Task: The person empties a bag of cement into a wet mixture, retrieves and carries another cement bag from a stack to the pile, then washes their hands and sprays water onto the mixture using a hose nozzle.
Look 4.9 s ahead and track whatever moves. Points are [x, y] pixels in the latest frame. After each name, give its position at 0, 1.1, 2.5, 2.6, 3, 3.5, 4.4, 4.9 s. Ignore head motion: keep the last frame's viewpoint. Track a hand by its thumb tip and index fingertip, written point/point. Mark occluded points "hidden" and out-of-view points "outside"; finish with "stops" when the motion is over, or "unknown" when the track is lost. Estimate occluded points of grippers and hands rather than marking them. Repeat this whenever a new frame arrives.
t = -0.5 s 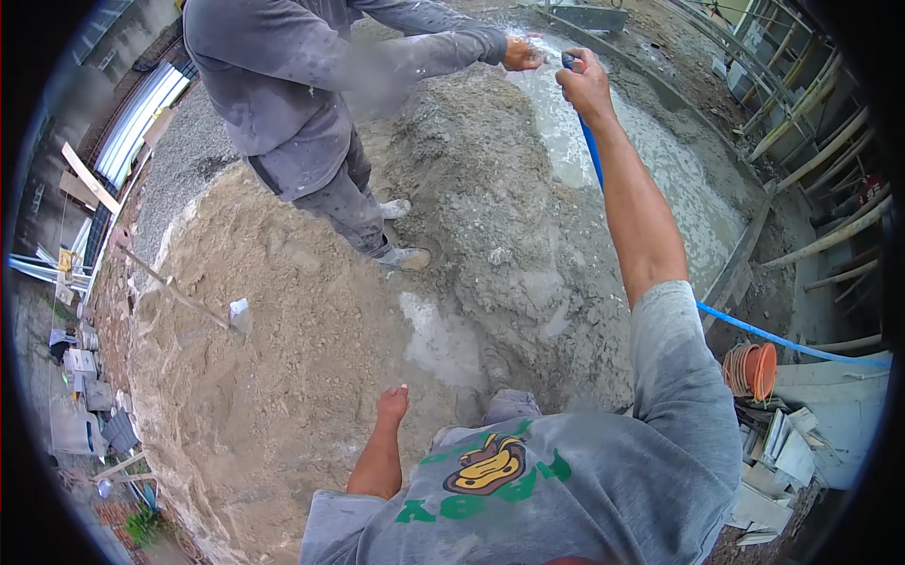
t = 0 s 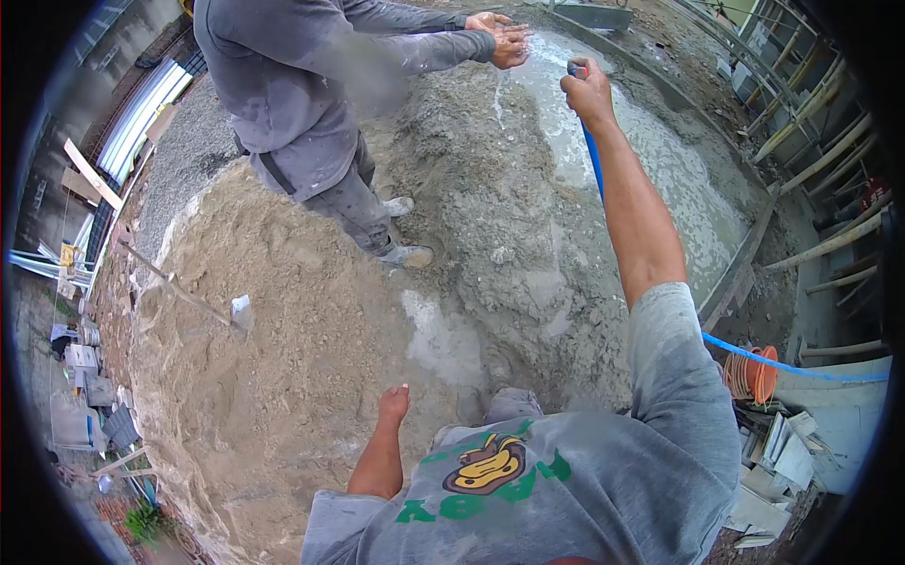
spray nozzle on blue hose: [575, 71] [581, 81] [577, 93] [575, 91] [571, 87] [557, 32] [548, 30] [522, 86]
left hand: [406, 385]/[407, 397] [407, 385]/[410, 396] [409, 374]/[413, 385] [409, 375]/[412, 385] [413, 367]/[416, 380] [430, 324]/[433, 335] [437, 326]/[438, 336] [419, 346]/[422, 357]
right hand: [564, 79]/[572, 66] [570, 88]/[579, 76] [568, 99]/[575, 89] [565, 98]/[573, 90] [564, 92]/[571, 84] [547, 40]/[555, 31] [541, 40]/[546, 27] [515, 94]/[523, 82]

